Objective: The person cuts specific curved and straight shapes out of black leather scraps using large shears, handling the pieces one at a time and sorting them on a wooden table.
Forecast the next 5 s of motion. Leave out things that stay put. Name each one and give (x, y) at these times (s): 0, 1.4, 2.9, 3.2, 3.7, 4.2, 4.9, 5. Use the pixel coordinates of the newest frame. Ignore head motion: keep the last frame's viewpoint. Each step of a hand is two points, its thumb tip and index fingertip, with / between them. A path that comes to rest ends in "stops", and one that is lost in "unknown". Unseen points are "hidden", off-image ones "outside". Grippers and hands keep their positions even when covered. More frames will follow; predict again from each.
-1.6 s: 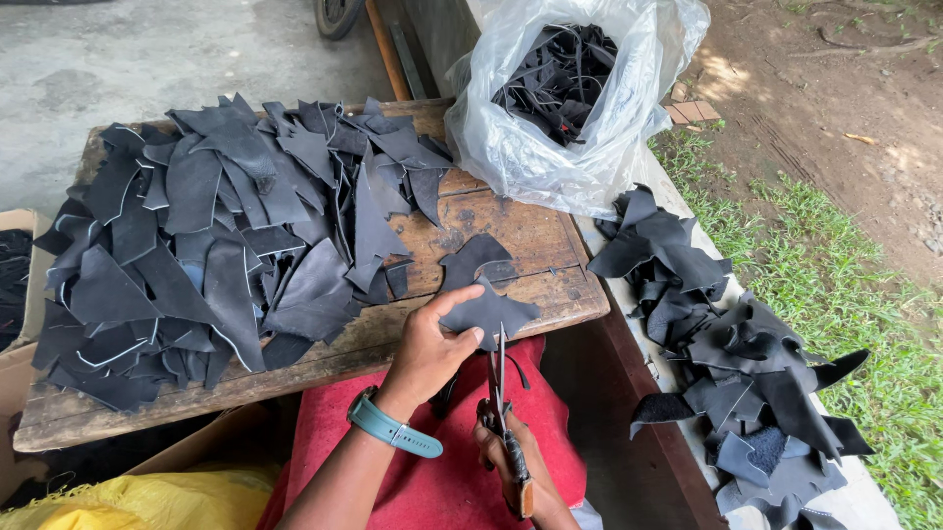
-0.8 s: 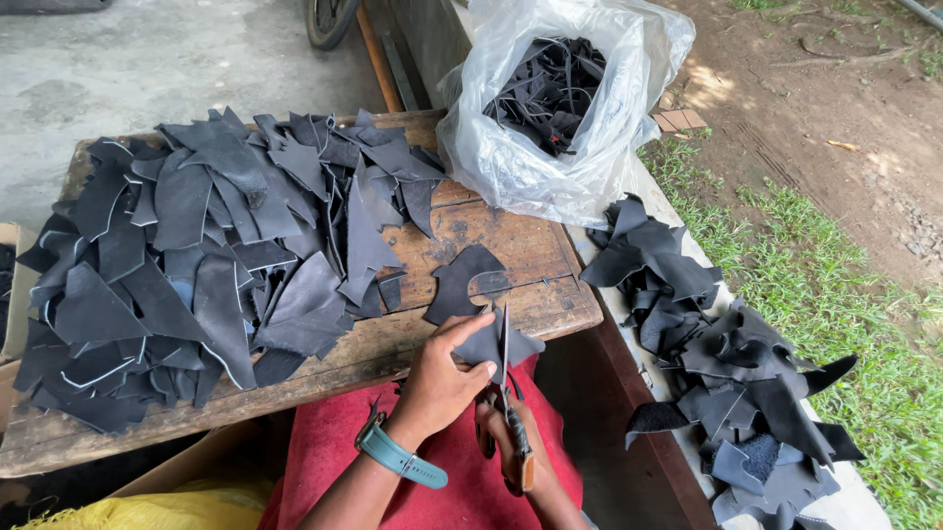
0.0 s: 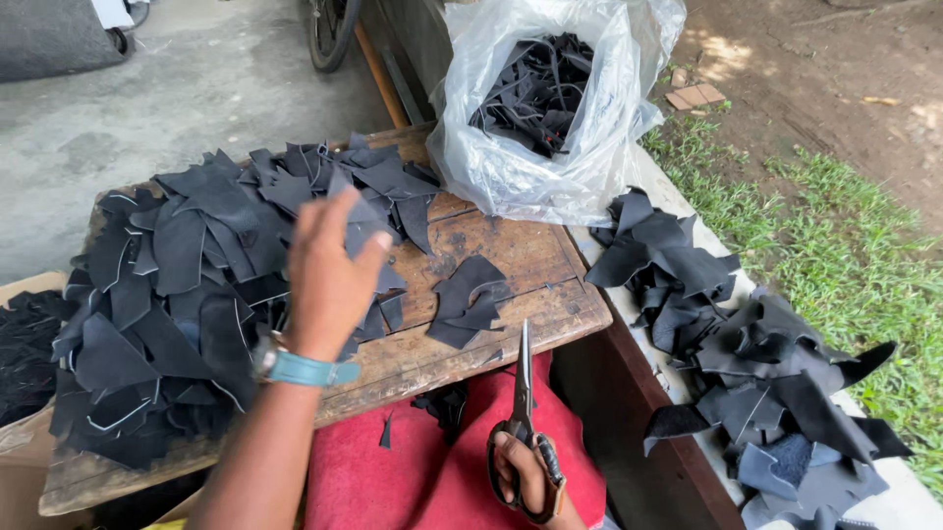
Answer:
large metal shears: (522, 420) (530, 440) (509, 431) (507, 433) (519, 422) stops
black leather piece with curved notch: (463, 289) (463, 289) (463, 289) (463, 289) (463, 289) (467, 289) (431, 299) (426, 304)
small angular black leather piece: (348, 197) (406, 262) stops
small pointed black leather offcut: (480, 311) (458, 330) (472, 356) (470, 359) (488, 376) hidden hidden hidden
left hand: (381, 241)/(351, 194) (455, 346)/(454, 301) (482, 372)/(479, 335) (483, 377)/(480, 343) (494, 383)/(494, 349) (469, 305)/(441, 286) (428, 320)/(428, 295) (429, 327)/(425, 295)
right hand: (500, 433)/(508, 463) (509, 459)/(516, 476) (490, 453)/(495, 471) (487, 453)/(496, 476) (498, 436)/(505, 464) stops

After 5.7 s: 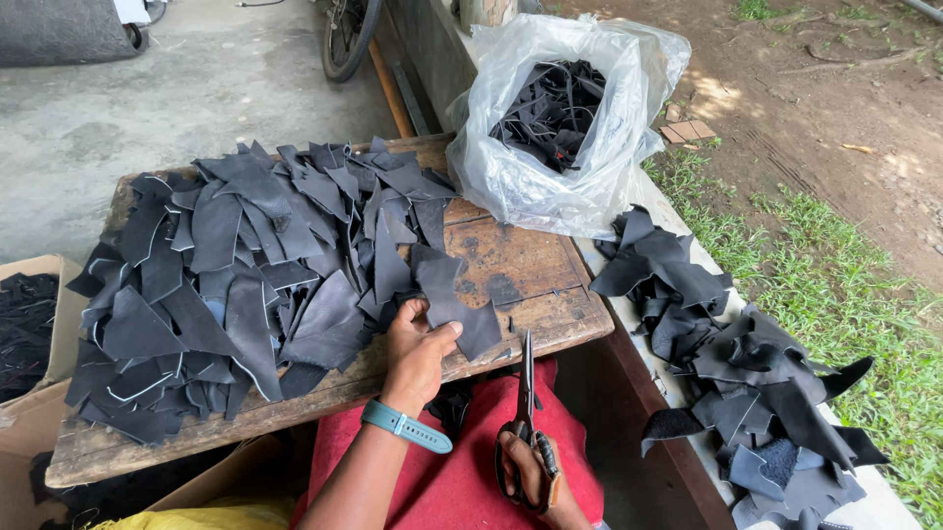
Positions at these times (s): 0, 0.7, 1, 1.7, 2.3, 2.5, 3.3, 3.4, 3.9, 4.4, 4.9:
large metal shears: (526, 417) (529, 413) (529, 413) (470, 387) (465, 391) (464, 390) (497, 403) (500, 406) (515, 432) (512, 419) (516, 383)
black leather piece with curved notch: (452, 305) (457, 321) (460, 323) (464, 322) (462, 324) (461, 324) (478, 328) (483, 327) (488, 312) (491, 317) (500, 295)
left hand: (457, 327)/(439, 304) (454, 334)/(429, 279) (450, 331)/(445, 298) (449, 335)/(449, 300) (446, 333)/(445, 301) (446, 333)/(439, 297) (476, 360)/(474, 311) (476, 355)/(483, 322) (494, 343)/(489, 299) (498, 355)/(494, 309) (500, 305)/(502, 260)
right hand: (504, 432)/(510, 464) (509, 429)/(514, 459) (509, 428)/(514, 458) (453, 401)/(459, 427) (447, 404)/(453, 430) (447, 406)/(456, 429) (479, 416)/(490, 441) (478, 417)/(489, 441) (510, 451)/(503, 455) (497, 442)/(502, 462) (495, 398)/(504, 425)

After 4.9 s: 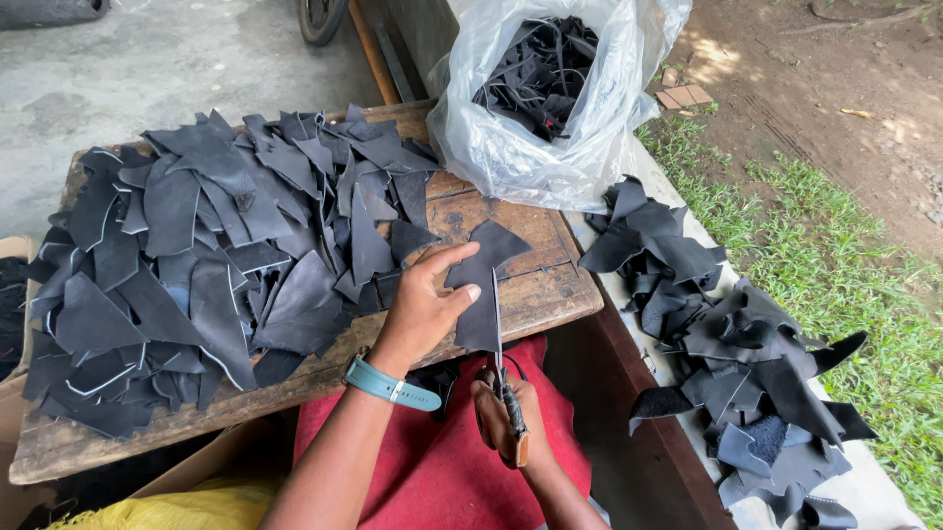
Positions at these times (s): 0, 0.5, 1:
large metal shears: (500, 371) (525, 363) (538, 370)
black leather piece with curved notch: (479, 283) (509, 302) (525, 336)
left hand: (479, 293)/(481, 245) (502, 315)/(512, 265) (518, 351)/(531, 296)
right hand: (477, 387)/(486, 414) (498, 368)/(495, 387) (512, 375)/(504, 389)

